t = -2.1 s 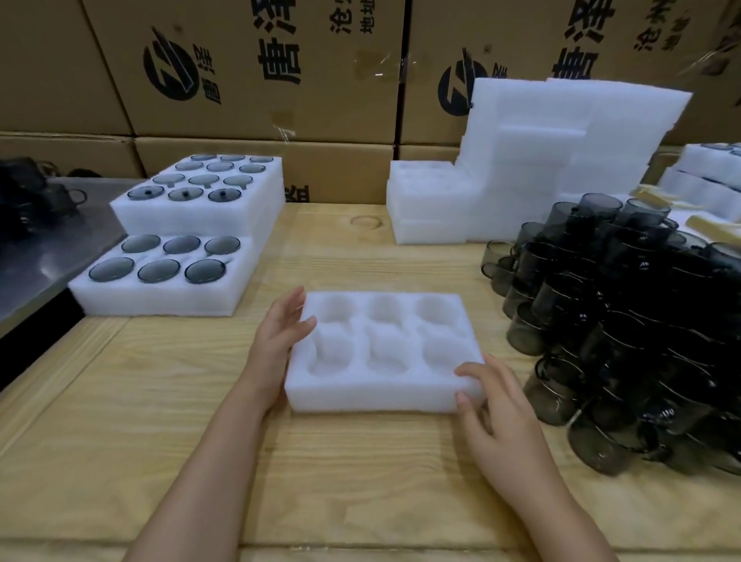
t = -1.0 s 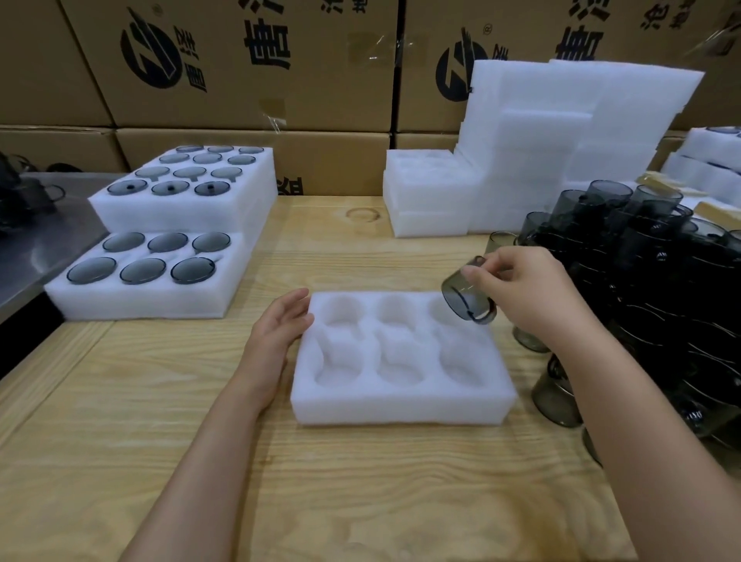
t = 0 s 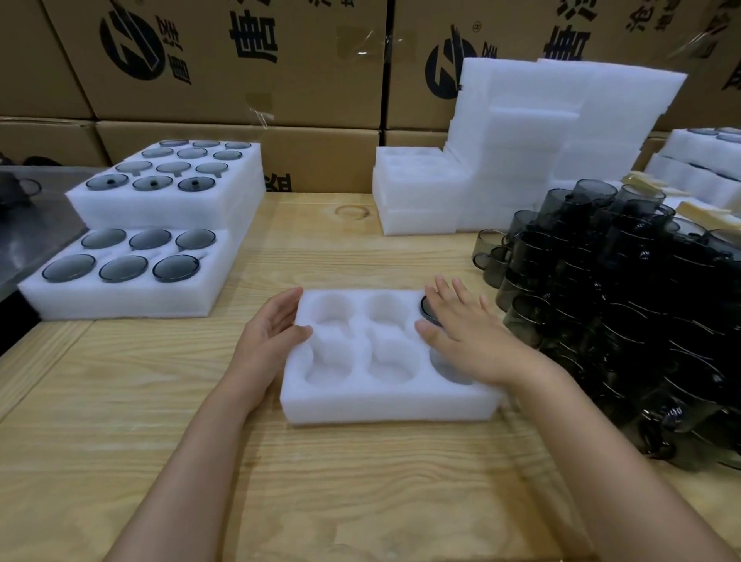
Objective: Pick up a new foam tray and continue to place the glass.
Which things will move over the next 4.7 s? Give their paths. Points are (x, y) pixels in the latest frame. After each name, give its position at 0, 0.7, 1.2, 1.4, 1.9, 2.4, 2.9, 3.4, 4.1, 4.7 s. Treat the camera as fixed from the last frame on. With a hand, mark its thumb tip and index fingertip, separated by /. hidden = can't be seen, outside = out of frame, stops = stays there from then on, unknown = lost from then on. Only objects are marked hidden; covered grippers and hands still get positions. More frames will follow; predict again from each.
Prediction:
smoky glass mug: hidden hidden hidden (566, 224) (400, 287) (390, 303) (385, 312) stops
smoky glass mug: hidden hidden hidden hidden hidden hidden hidden (592, 197) (583, 199) (429, 221)
right hand: (416, 323)/(422, 285) (615, 241)/(646, 228) (627, 241)/(646, 231) (569, 212)/(575, 226) (385, 277)/(392, 246) (381, 310)/(359, 284) (361, 339)/(371, 286) (586, 342)/(632, 312) (561, 214)/(572, 190) (413, 202)/(440, 205)

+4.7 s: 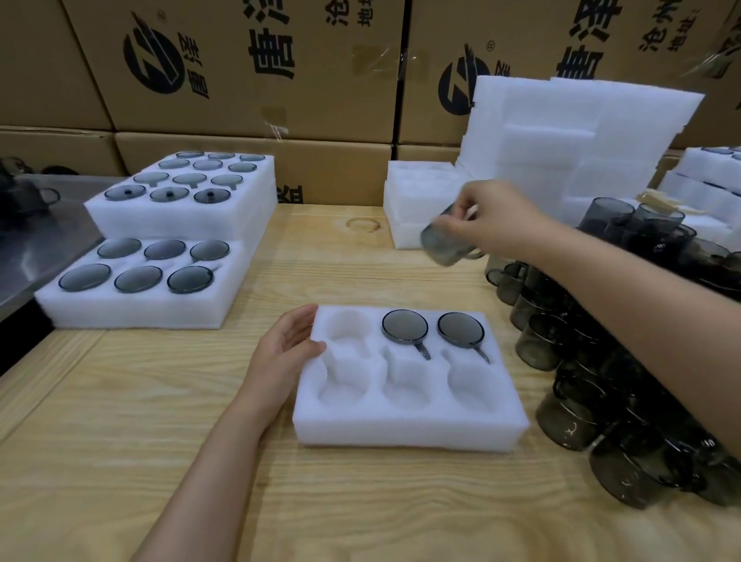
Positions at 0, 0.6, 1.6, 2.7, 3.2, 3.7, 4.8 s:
smoky glass mug: (448, 239) (345, 319) (345, 326) stops
smoky glass mug: hidden hidden hidden hidden (492, 293) (490, 373) hidden
right hand: (431, 219)/(459, 223) (320, 282)/(350, 294) (326, 284)/(336, 278) (629, 238)/(645, 248) (507, 303)/(518, 297) (514, 392)/(524, 383) (404, 371)/(410, 318)

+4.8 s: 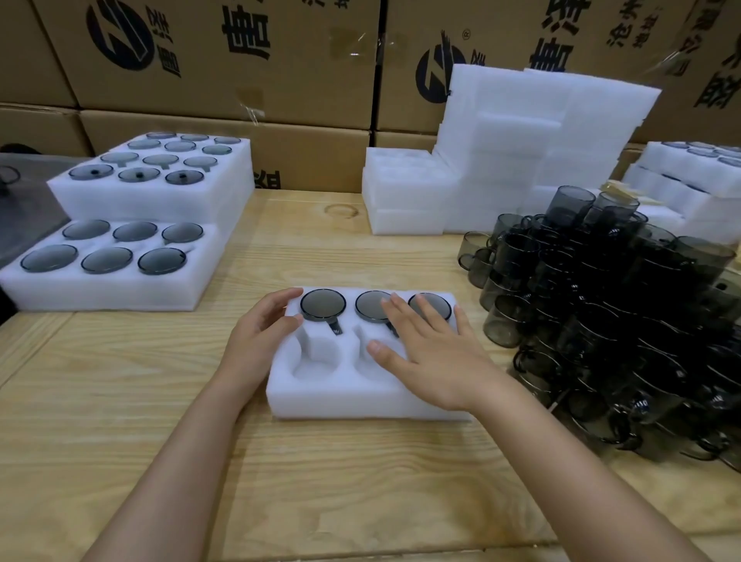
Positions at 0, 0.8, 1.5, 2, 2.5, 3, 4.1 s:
smoky glass mug: hidden hidden (658, 254) (407, 341) (380, 344) (379, 354) (381, 355)
left hand: (299, 317)/(306, 291) (298, 319)/(303, 292) (299, 318)/(304, 292) (300, 317)/(304, 290) (299, 318)/(305, 291) (358, 336)/(368, 302) (284, 299)/(295, 281)
right hand: (373, 346)/(382, 298) (628, 236)/(685, 228) (661, 238)/(673, 249) (405, 299)/(391, 302) (380, 310)/(359, 318) (377, 326)/(357, 331) (413, 308)/(415, 289)

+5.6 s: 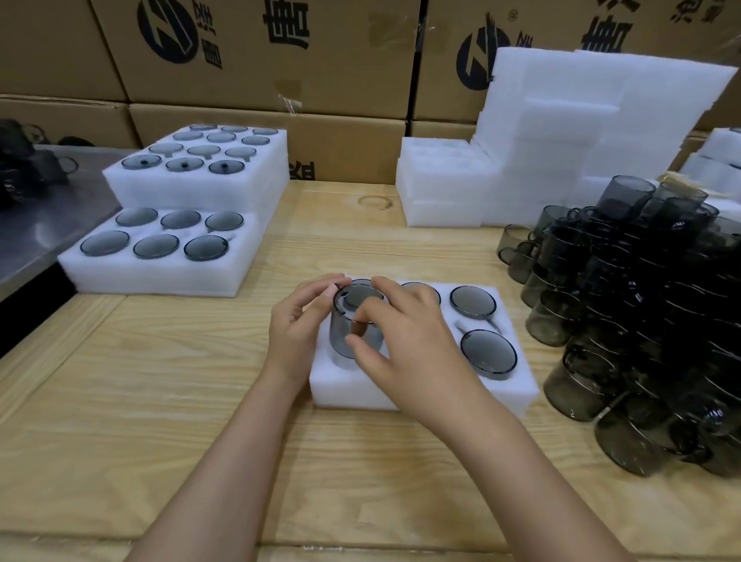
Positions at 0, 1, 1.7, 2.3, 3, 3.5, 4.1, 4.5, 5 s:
white six-hole foam tray: (420, 345) (420, 345) (420, 345) (420, 345) (371, 284) (269, 234) (130, 204) (138, 209) (141, 212)
smoky glass mug: (472, 301) (472, 301) (472, 301) (455, 281) (434, 256) (331, 183) (210, 180) stops
smoky glass mug: (420, 295) (420, 295) (420, 295) (420, 295) (380, 239) (279, 193) (159, 174) (164, 181) (163, 181)
smoky glass mug: (362, 294) (362, 294) (362, 294) (362, 294) (322, 226) (232, 207) (107, 171) (116, 178) (116, 177)
smoky glass mug: (487, 353) (487, 353) (487, 353) (466, 329) (441, 300) (310, 216) (180, 197) (183, 208) (182, 211)
smoky glass mug: (423, 347) (423, 347) (423, 347) (423, 347) (375, 283) (249, 226) (119, 190) (129, 200) (128, 204)
smoky glass mug: (355, 321) (356, 336) (349, 352) (357, 341) (304, 270) (195, 241) (56, 186) (71, 196) (73, 201)
left hand: (333, 291)/(348, 278) (346, 298)/(351, 284) (340, 309)/(336, 262) (377, 314)/(357, 276) (277, 262)/(288, 261) (245, 229)/(239, 235) (122, 178)/(123, 202) (116, 187)/(104, 212) (229, 239)/(113, 213)
right hand: (350, 332)/(353, 325) (329, 354)/(347, 320) (318, 290)/(335, 270) (425, 298)/(428, 277) (451, 307)/(451, 282) (393, 308)/(382, 289) (368, 320)/(357, 309) stops

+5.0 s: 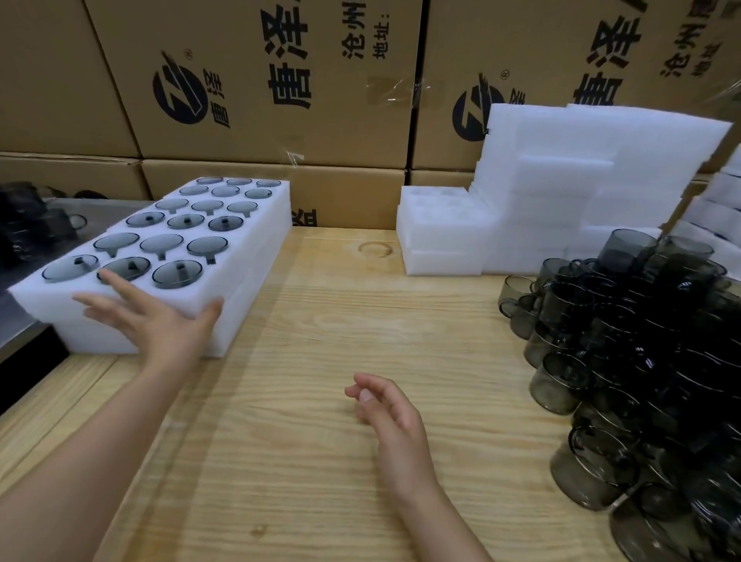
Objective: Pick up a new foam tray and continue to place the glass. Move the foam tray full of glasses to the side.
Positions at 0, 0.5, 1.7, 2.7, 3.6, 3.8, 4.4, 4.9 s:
white six-hole foam tray: (446, 216) (446, 216) (392, 214) (398, 457) (399, 477) stops
smoky glass mug: hidden hidden hidden hidden (552, 437) (555, 438) (491, 472) (481, 478)
left hand: (224, 298)/(109, 277) (337, 366)/(310, 329) (334, 345)/(308, 321) (331, 401)/(334, 345) (313, 398)/(327, 349) (313, 396)/(327, 349) (318, 394)/(329, 351) (318, 393)/(331, 353)
right hand: (358, 395)/(350, 381) (354, 399)/(347, 385) (412, 264)/(419, 250) (498, 450)/(506, 477) (524, 448)/(543, 443) (529, 445)/(554, 432) (465, 493)/(477, 420) (445, 487)/(449, 404)

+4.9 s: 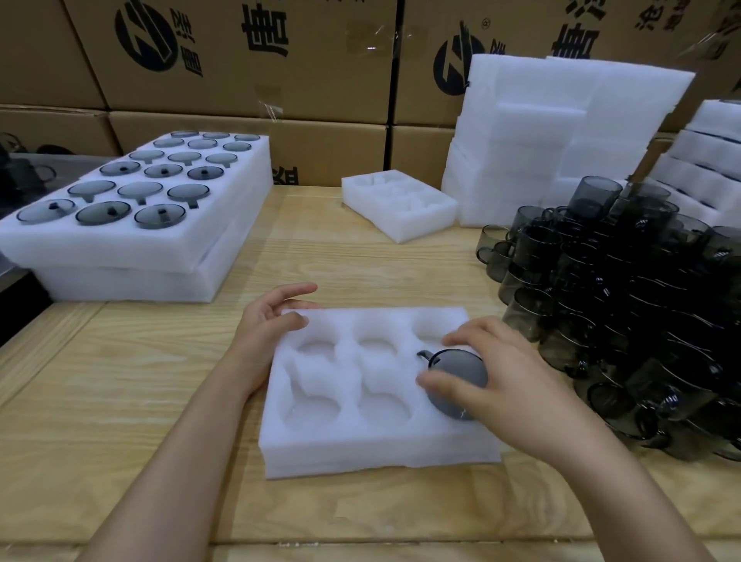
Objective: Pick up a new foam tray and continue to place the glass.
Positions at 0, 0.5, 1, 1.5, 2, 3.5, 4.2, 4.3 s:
smoky glass mug: (607, 406) (607, 406) (607, 406) (607, 406) (607, 406) (442, 323) (448, 331) hidden
left hand: (306, 324)/(317, 289) (308, 325)/(322, 292) (316, 319)/(318, 288) (311, 319)/(317, 289) (312, 318)/(318, 288) (314, 320)/(322, 291) (478, 330)/(435, 278) (476, 348)/(429, 284)
right hand: (422, 373)/(428, 322) (389, 355)/(385, 308) (567, 403)/(597, 392) (612, 416)/(625, 399) (642, 379)/(668, 394) (436, 339)/(444, 343) (433, 282)/(426, 292) (431, 285)/(428, 301)

